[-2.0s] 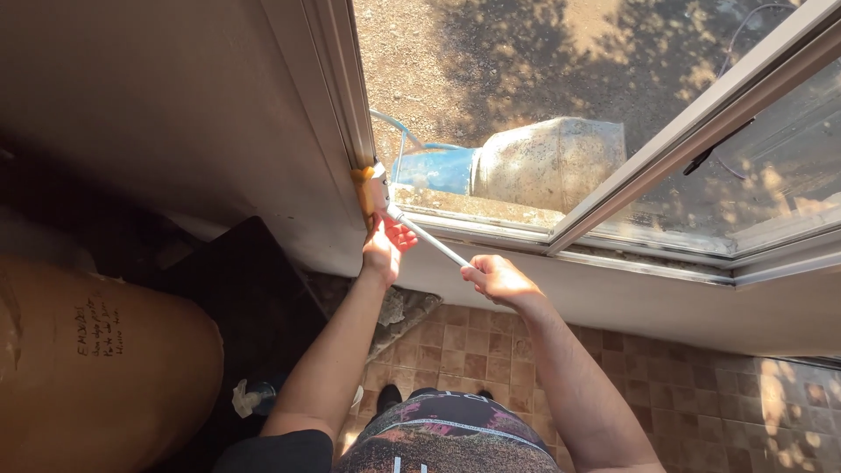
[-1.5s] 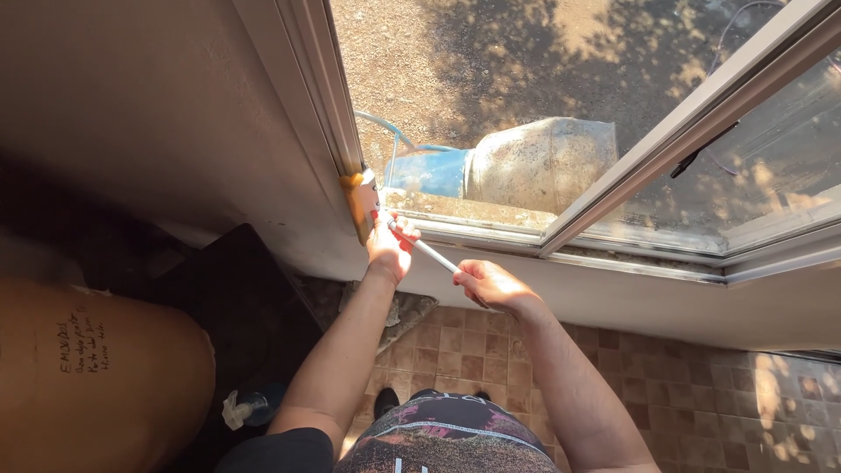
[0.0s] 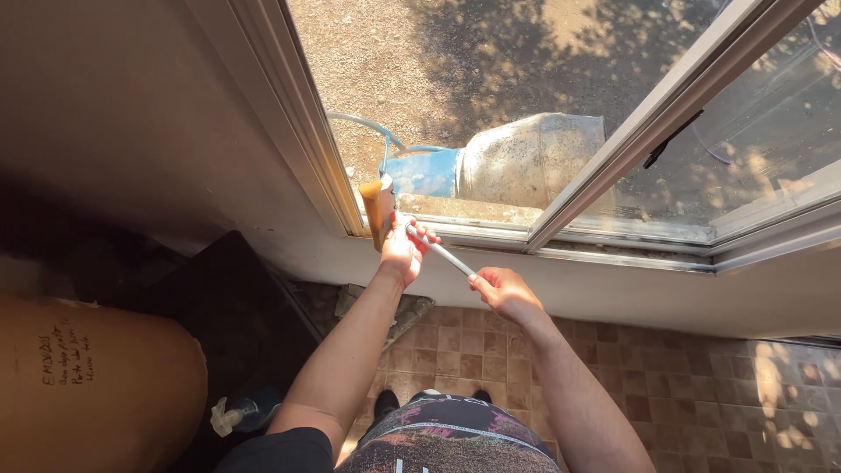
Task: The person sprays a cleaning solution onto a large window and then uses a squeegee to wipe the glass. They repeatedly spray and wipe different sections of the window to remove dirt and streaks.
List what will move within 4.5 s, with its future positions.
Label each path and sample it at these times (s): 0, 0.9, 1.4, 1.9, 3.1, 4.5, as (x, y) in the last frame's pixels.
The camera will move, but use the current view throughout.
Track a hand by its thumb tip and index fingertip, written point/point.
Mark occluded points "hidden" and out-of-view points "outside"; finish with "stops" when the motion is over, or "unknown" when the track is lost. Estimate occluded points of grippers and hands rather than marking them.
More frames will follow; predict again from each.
yellow sponge squeegee with handle: (385, 213) (435, 217) (461, 219) (487, 220) (532, 225) (483, 240)
left hand: (395, 215)/(414, 218) (444, 221)/(462, 229) (470, 220)/(487, 231) (495, 224)/(511, 234) (535, 229)/(554, 243) (494, 243)/(503, 263)
right hand: (474, 280)/(470, 290) (519, 296)/(515, 308) (543, 304)/(537, 314) (570, 313)/(559, 320) (604, 327)/(596, 340) (487, 308)/(478, 325)

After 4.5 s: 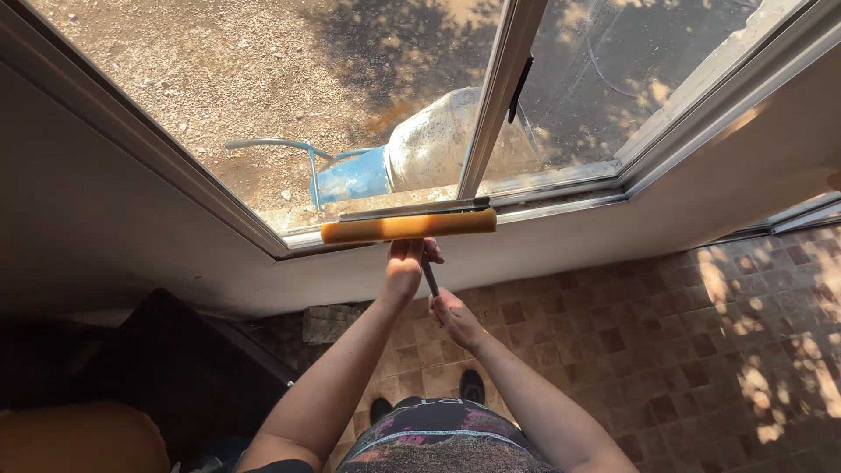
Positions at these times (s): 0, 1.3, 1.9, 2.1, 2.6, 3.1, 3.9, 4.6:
yellow sponge squeegee with handle: (410, 229) (392, 169) (396, 190) (396, 197) (399, 214) (402, 229) (403, 240) (401, 238)
left hand: (417, 230)/(431, 246) (397, 169)/(398, 208) (403, 186)/(400, 225) (403, 193)/(396, 228) (405, 209)/(403, 239) (409, 228)/(412, 250) (410, 247)/(413, 259) (407, 246)/(412, 259)
right hand: (434, 293)/(431, 311) (400, 245)/(396, 273) (406, 262)/(401, 287) (405, 269)/(401, 294) (406, 282)/(402, 308) (411, 295)/(404, 323) (415, 307)/(411, 333) (414, 306)/(407, 335)

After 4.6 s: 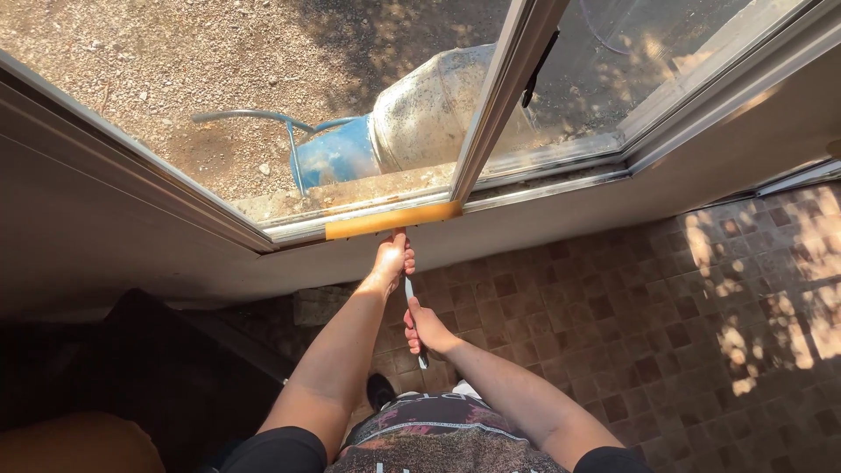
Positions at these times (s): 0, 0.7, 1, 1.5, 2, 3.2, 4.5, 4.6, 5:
yellow sponge squeegee with handle: (396, 222) (399, 272) (402, 274) (406, 282) (371, 315) (356, 310) (458, 288) (459, 288) (464, 282)
spray bottle of blue cleaner: hidden outside outside outside outside (366, 376) (612, 235) (623, 229) (663, 218)
left hand: (402, 231)/(408, 244) (410, 279)/(413, 291) (417, 286)/(420, 292) (409, 309)/(426, 300) (379, 336)/(390, 328) (373, 316)/(377, 322) (473, 290)/(472, 307) (476, 292)/(474, 308) (482, 285)/(480, 305)
right hand: (413, 294)/(407, 324) (417, 344)/(411, 368) (414, 342)/(410, 349) (409, 339)/(406, 329) (303, 458)/(308, 446) (375, 370)/(358, 351) (614, 202)/(613, 184) (628, 197)/(631, 179) (673, 182)/(674, 174)

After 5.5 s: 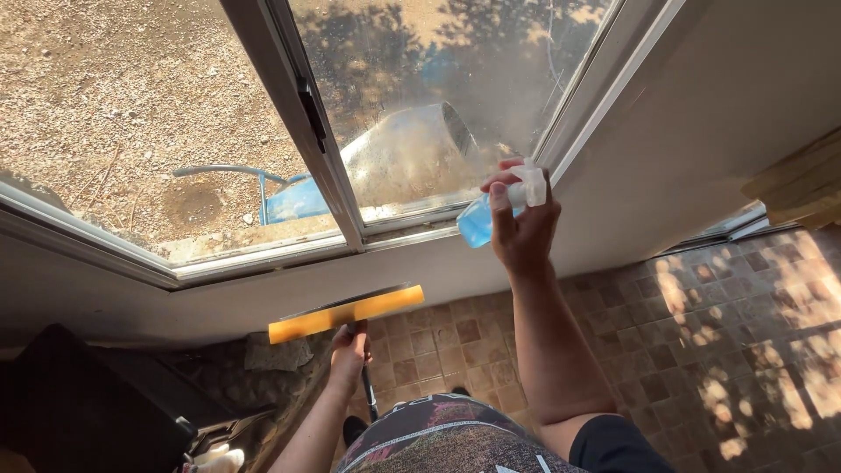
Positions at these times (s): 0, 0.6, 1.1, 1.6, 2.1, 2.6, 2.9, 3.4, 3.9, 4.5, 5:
yellow sponge squeegee with handle: (348, 314) (347, 315) (351, 314) (347, 323) (348, 328) (287, 358) (261, 374) (258, 383) outside outside (278, 332)
spray bottle of blue cleaner: (494, 212) (477, 212) (540, 216) (510, 274) (490, 300) (421, 316) (405, 315) (344, 323) (128, 440) stops
left hand: (364, 322)/(371, 335) (364, 321)/(368, 335) (369, 323)/(376, 330) (366, 331)/(371, 338) (367, 338)/(365, 346) (308, 357)/(308, 378) (282, 371)/(283, 394) (280, 379)/(283, 402) outside (164, 471)/(188, 470) (286, 338)/(300, 351)
right hand: (503, 183)/(491, 190) (481, 188)/(477, 187) (553, 185)/(546, 188) (509, 245)/(512, 234) (480, 277)/(484, 260) (404, 289)/(406, 275) (401, 286)/(410, 270) (335, 301)/(339, 299) (123, 432)/(130, 431) (158, 444)/(122, 409) (314, 402)/(304, 408)

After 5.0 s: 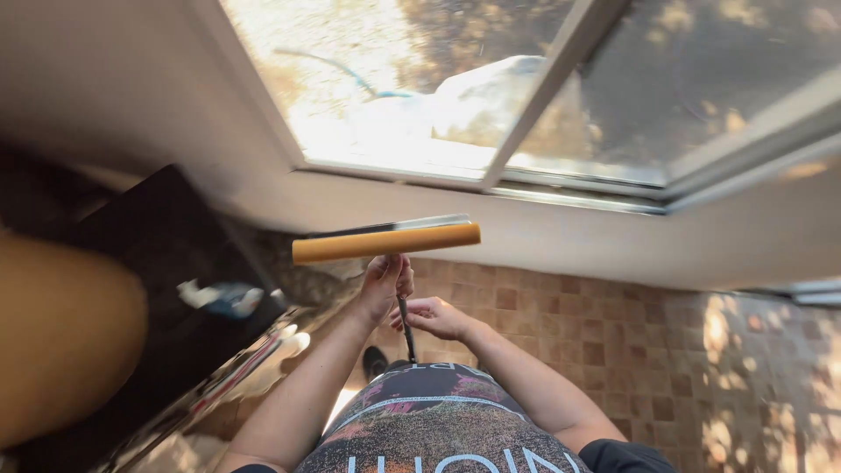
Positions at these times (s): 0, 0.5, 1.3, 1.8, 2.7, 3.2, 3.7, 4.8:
yellow sponge squeegee with handle: (388, 242) (556, 233) (616, 159) (743, 26) outside outside (689, 0) (634, 62)
left hand: (396, 250)/(404, 267) (555, 231)/(559, 250) (621, 186)/(628, 194) (702, 124)/(718, 132) (775, 14)/(783, 36) (715, 51)/(709, 90) (680, 88)/(670, 126) (624, 130)/(618, 157)
right hand: (403, 318)/(391, 320) (535, 321)/(527, 319) (568, 250)/(535, 271) (639, 173)/(609, 210) (690, 104)/(646, 154) (645, 124)/(615, 171) (603, 154)/(586, 185) (579, 181)/(564, 205)

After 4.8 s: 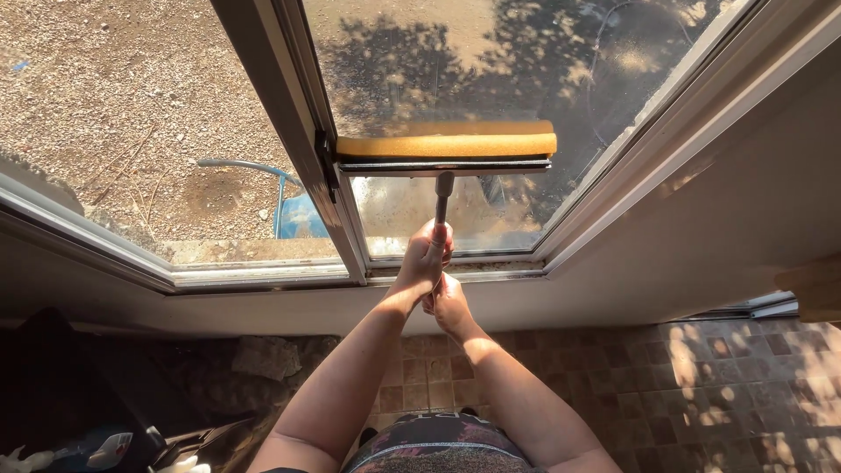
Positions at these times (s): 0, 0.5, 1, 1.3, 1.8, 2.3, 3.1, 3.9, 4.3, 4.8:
yellow sponge squeegee with handle: (445, 160) (442, 185) (439, 206) (435, 219) (433, 234) (433, 246) (430, 261) (428, 262) (457, 265) (526, 157)
left hand: (441, 224)/(451, 245) (440, 239)/(449, 262) (437, 253)/(443, 279) (436, 265)/(443, 285) (435, 280)/(441, 299) (435, 289)/(443, 307) (431, 304)/(441, 319) (429, 311)/(441, 328) (458, 315)/(466, 335) (518, 235)/(534, 249)
right hand: (433, 268)/(428, 292) (436, 281)/(429, 307) (426, 298)/(425, 323) (431, 307)/(426, 341) (431, 328)/(423, 356) (432, 335)/(428, 363) (432, 347)/(428, 375) (430, 356)/(421, 382) (446, 362)/(442, 381) (505, 280)/(486, 302)

